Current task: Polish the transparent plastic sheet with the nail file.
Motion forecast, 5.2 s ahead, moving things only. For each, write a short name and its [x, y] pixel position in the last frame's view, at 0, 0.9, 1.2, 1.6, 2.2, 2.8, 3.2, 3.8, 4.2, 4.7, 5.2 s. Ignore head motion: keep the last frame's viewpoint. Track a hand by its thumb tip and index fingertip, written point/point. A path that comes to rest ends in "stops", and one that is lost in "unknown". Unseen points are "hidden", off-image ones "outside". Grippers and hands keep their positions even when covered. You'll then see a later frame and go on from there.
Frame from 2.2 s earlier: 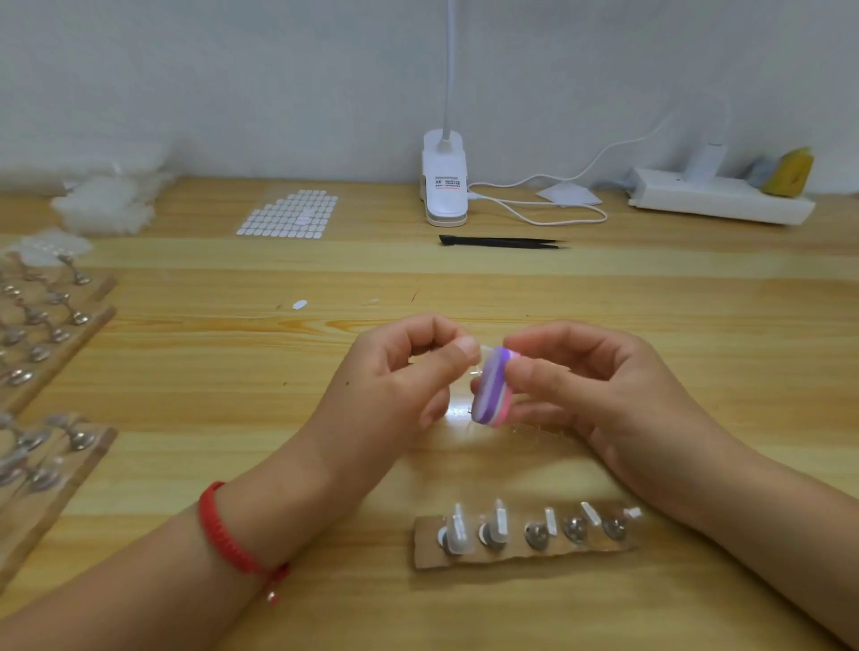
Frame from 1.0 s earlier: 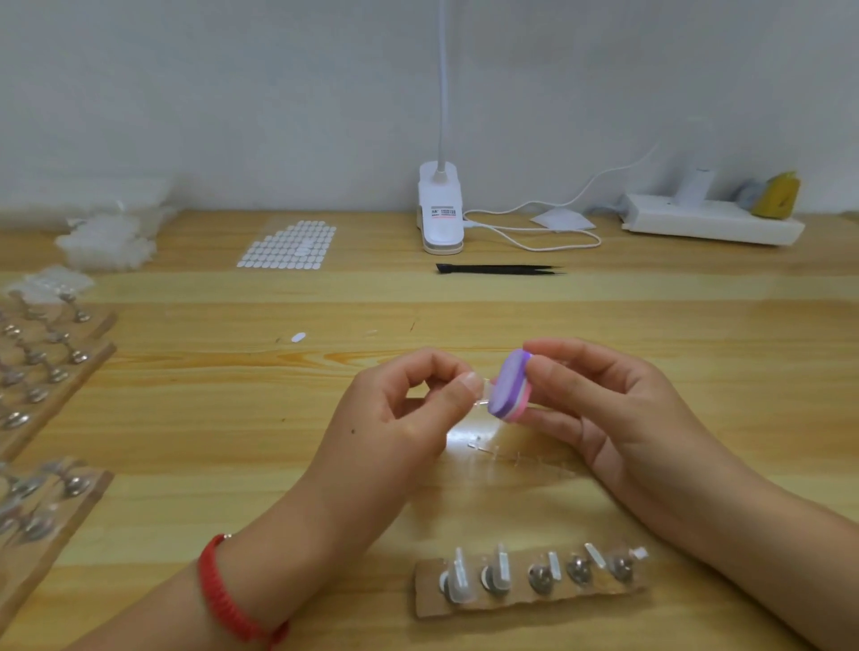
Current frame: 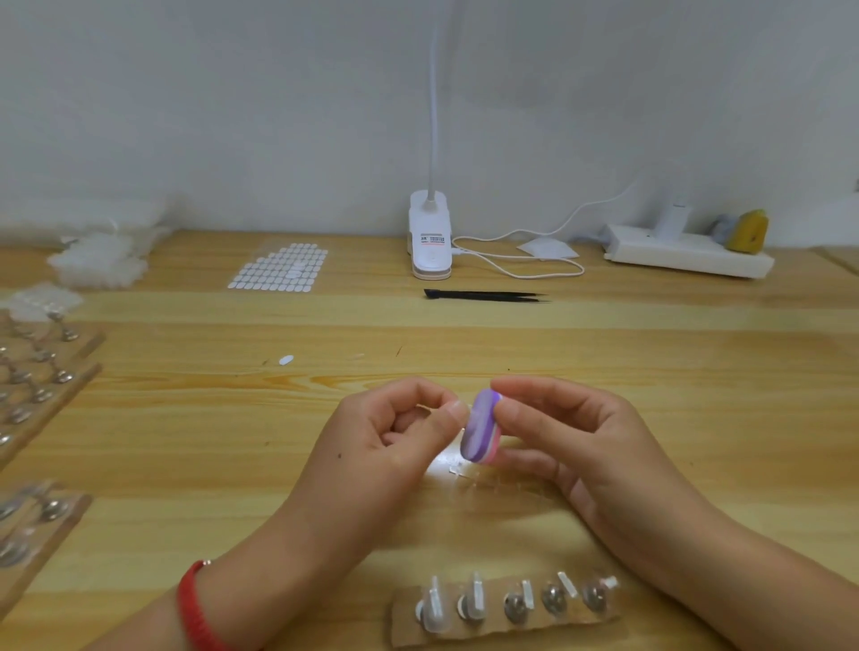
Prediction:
purple and pink nail buffer: [481, 425] [496, 400] [484, 413] [479, 423] [480, 431] [474, 442] [488, 413] [495, 410] [496, 399] [492, 401] [474, 428]
left hand: [479, 398]/[467, 428] [478, 395]/[464, 416] [468, 406]/[468, 428] [463, 398]/[467, 418] [470, 408]/[467, 418] [460, 402]/[455, 420] [466, 406]/[463, 427] [482, 418]/[478, 438] [470, 411]/[464, 436] [472, 412]/[459, 439] [463, 401]/[453, 431]
right hand: [505, 419]/[479, 386] [518, 419]/[492, 372] [508, 429]/[482, 380] [503, 431]/[478, 377] [484, 426]/[463, 382] [495, 439]/[473, 401] [512, 431]/[496, 399] [522, 417]/[504, 385] [522, 409]/[493, 370] [513, 411]/[487, 373] [495, 431]/[465, 385]

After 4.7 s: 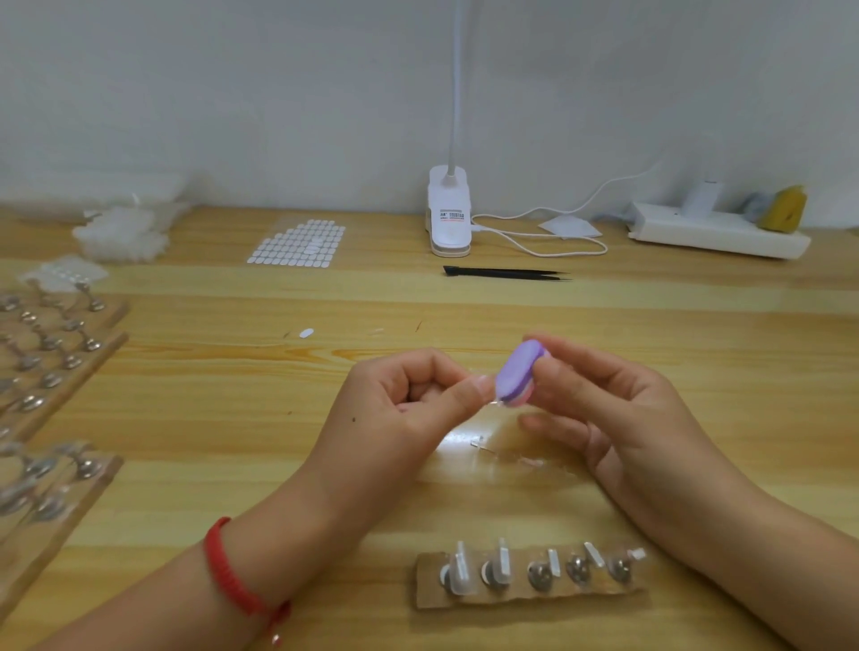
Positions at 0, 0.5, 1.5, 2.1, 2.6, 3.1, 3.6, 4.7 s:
purple and pink nail buffer: [519, 372] [501, 398] [508, 396] [521, 376] [513, 395] [507, 411] [515, 409] [498, 404]
left hand: [499, 382]/[484, 410] [489, 371]/[478, 401] [492, 372]/[491, 402] [498, 375]/[500, 401] [501, 378]/[500, 404] [491, 371]/[488, 397] [492, 365]/[486, 383] [492, 369]/[488, 392]
right hand: [542, 381]/[513, 345] [525, 399]/[491, 356] [522, 388]/[496, 350] [543, 379]/[507, 345] [528, 389]/[501, 354] [518, 395]/[488, 367] [519, 405]/[489, 368] [534, 404]/[507, 362]

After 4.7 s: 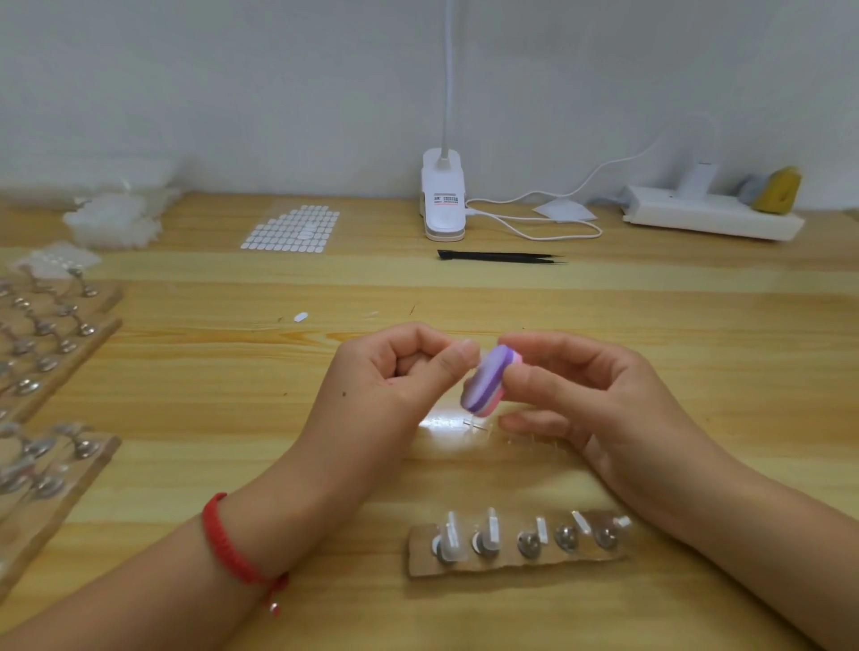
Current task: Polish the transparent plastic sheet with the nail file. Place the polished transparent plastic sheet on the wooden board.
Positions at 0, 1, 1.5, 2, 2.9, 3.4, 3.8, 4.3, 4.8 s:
purple and pink nail buffer: [489, 380] [493, 390] [498, 378] [504, 368] [572, 364] [572, 403] [583, 396] [579, 395] [576, 396]
clear plastic nail tip: [482, 353] [478, 361] [483, 353] [485, 360] [505, 349] [520, 359] [540, 486] [546, 530] [543, 529]
left hand: [482, 346]/[479, 369] [480, 353]/[465, 384] [479, 346]/[474, 380] [487, 352]/[475, 383] [499, 357]/[515, 367] [534, 380]/[527, 342] [569, 535]/[553, 479] [564, 569]/[548, 530] [561, 567]/[548, 524]
right hand: [523, 379]/[497, 340] [506, 366]/[478, 334] [521, 362]/[482, 334] [528, 354]/[489, 328] [511, 374]/[500, 365] [520, 355]/[530, 404] [537, 344]/[547, 386] [530, 348]/[555, 399] [530, 352]/[546, 392]

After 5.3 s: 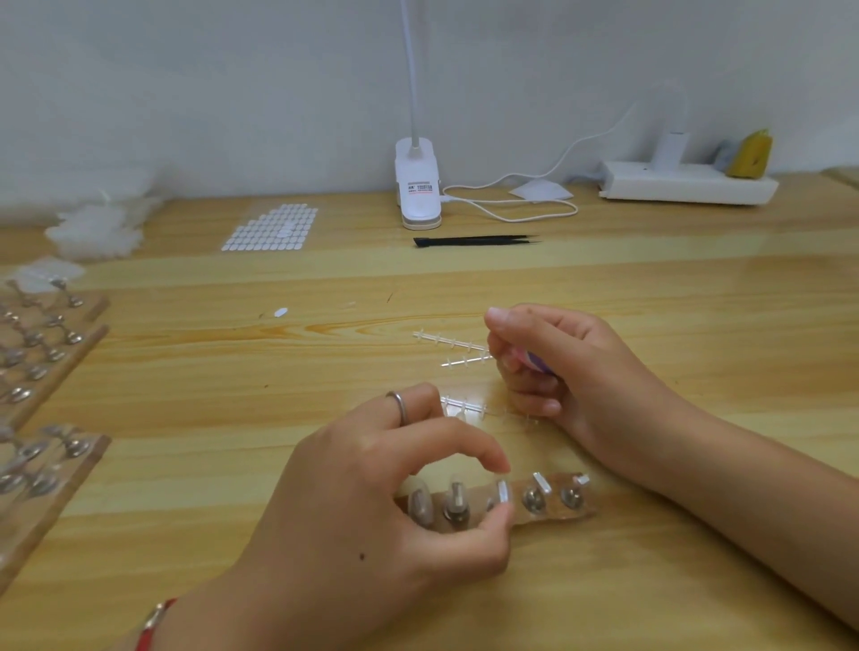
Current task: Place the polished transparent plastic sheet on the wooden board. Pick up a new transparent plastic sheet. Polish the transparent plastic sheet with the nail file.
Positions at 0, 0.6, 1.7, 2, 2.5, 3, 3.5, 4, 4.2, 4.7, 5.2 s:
purple and pink nail buffer: [536, 361] [521, 384] [538, 336] [528, 337] [524, 338] [524, 336] [529, 341] [513, 350] [500, 331] [453, 369] [454, 365]
clear plastic nail tip: hidden hidden [449, 348] [444, 342] [449, 345] [448, 341] [440, 349] [422, 338] [435, 335] [439, 345] [440, 350]
clear plastic strip of nail tips: [486, 412] [463, 406] [475, 358] [464, 364] [471, 366] [472, 366] [463, 364] [428, 405] stops
left hand: [518, 530]/[509, 483] [432, 410]/[447, 376] [459, 354]/[450, 360] [452, 345]/[446, 348] [452, 363]/[460, 365] [450, 358]/[448, 369] [470, 364]/[436, 377] [427, 344]/[420, 358] [452, 340]/[433, 351] [441, 347]/[440, 357] [447, 352]/[447, 374]
right hand: [491, 319]/[504, 357] [466, 411]/[473, 416] [479, 333]/[482, 347] [464, 340]/[473, 356] [476, 337]/[478, 367] [468, 336]/[476, 367] [473, 341]/[476, 355] [484, 314]/[449, 338] [490, 315]/[445, 310] [467, 360]/[432, 327] [459, 365]/[435, 327]

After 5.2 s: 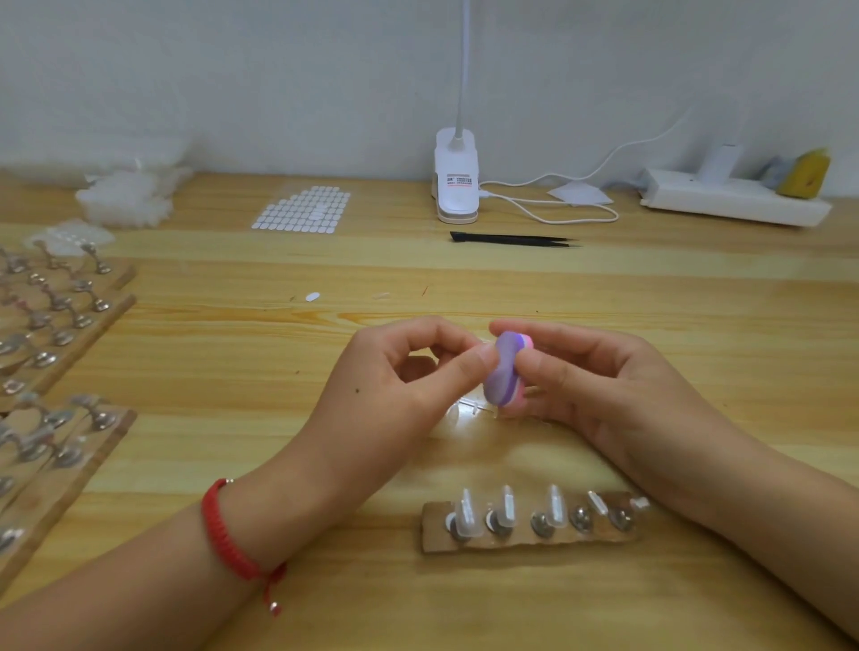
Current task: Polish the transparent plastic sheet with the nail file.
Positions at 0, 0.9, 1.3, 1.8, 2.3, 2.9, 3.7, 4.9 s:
purple and pink nail buffer: [506, 369] [511, 363] [497, 385] [504, 375] [500, 384] [517, 358] [518, 356] [520, 350]
left hand: [508, 356]/[501, 379] [501, 346]/[490, 377] [486, 340]/[479, 369] [495, 341]/[480, 366] [488, 343]/[474, 369] [496, 351]/[482, 374] [497, 351]/[482, 377] [508, 348]/[499, 370]
right hand: [515, 370]/[486, 327] [531, 354]/[498, 324] [510, 376]/[480, 339] [515, 368]/[487, 330] [505, 379]/[483, 333] [543, 349]/[499, 314] [542, 354]/[498, 319] [550, 340]/[510, 307]

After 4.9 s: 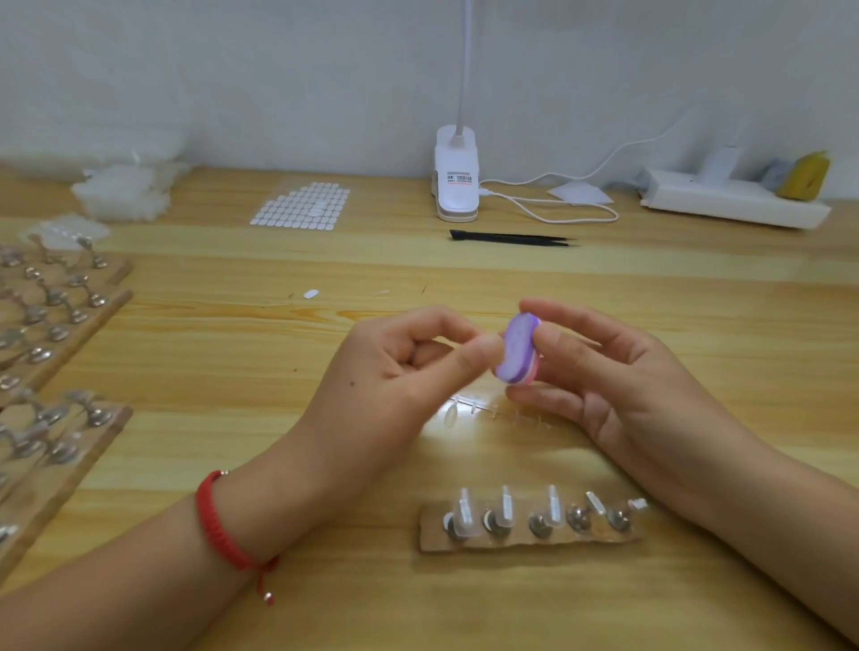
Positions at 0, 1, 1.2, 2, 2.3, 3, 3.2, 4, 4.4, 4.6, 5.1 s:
purple and pink nail buffer: [519, 349] [495, 371] [529, 328] [521, 345] [525, 334] [501, 366] [531, 324] [516, 345] [515, 343] [506, 362] [503, 364]
clear plastic nail tip: [505, 345] [490, 343] stops
left hand: [507, 348]/[498, 370] [488, 334]/[472, 368] [489, 334]/[468, 367] [492, 337]/[477, 368] [489, 338]/[473, 366] [487, 336]/[473, 364] [492, 339]/[477, 364] [494, 338]/[483, 366] [490, 340]/[477, 367] [491, 338]/[474, 367] [490, 336]/[481, 363]
right hand: [549, 340]/[510, 306] [534, 380]/[518, 338] [563, 333]/[542, 305] [552, 352]/[533, 317] [558, 342]/[535, 307] [512, 375]/[510, 330] [569, 331]/[540, 300] [536, 355]/[522, 320] [552, 349]/[527, 314] [526, 381]/[516, 333] [525, 376]/[519, 335]

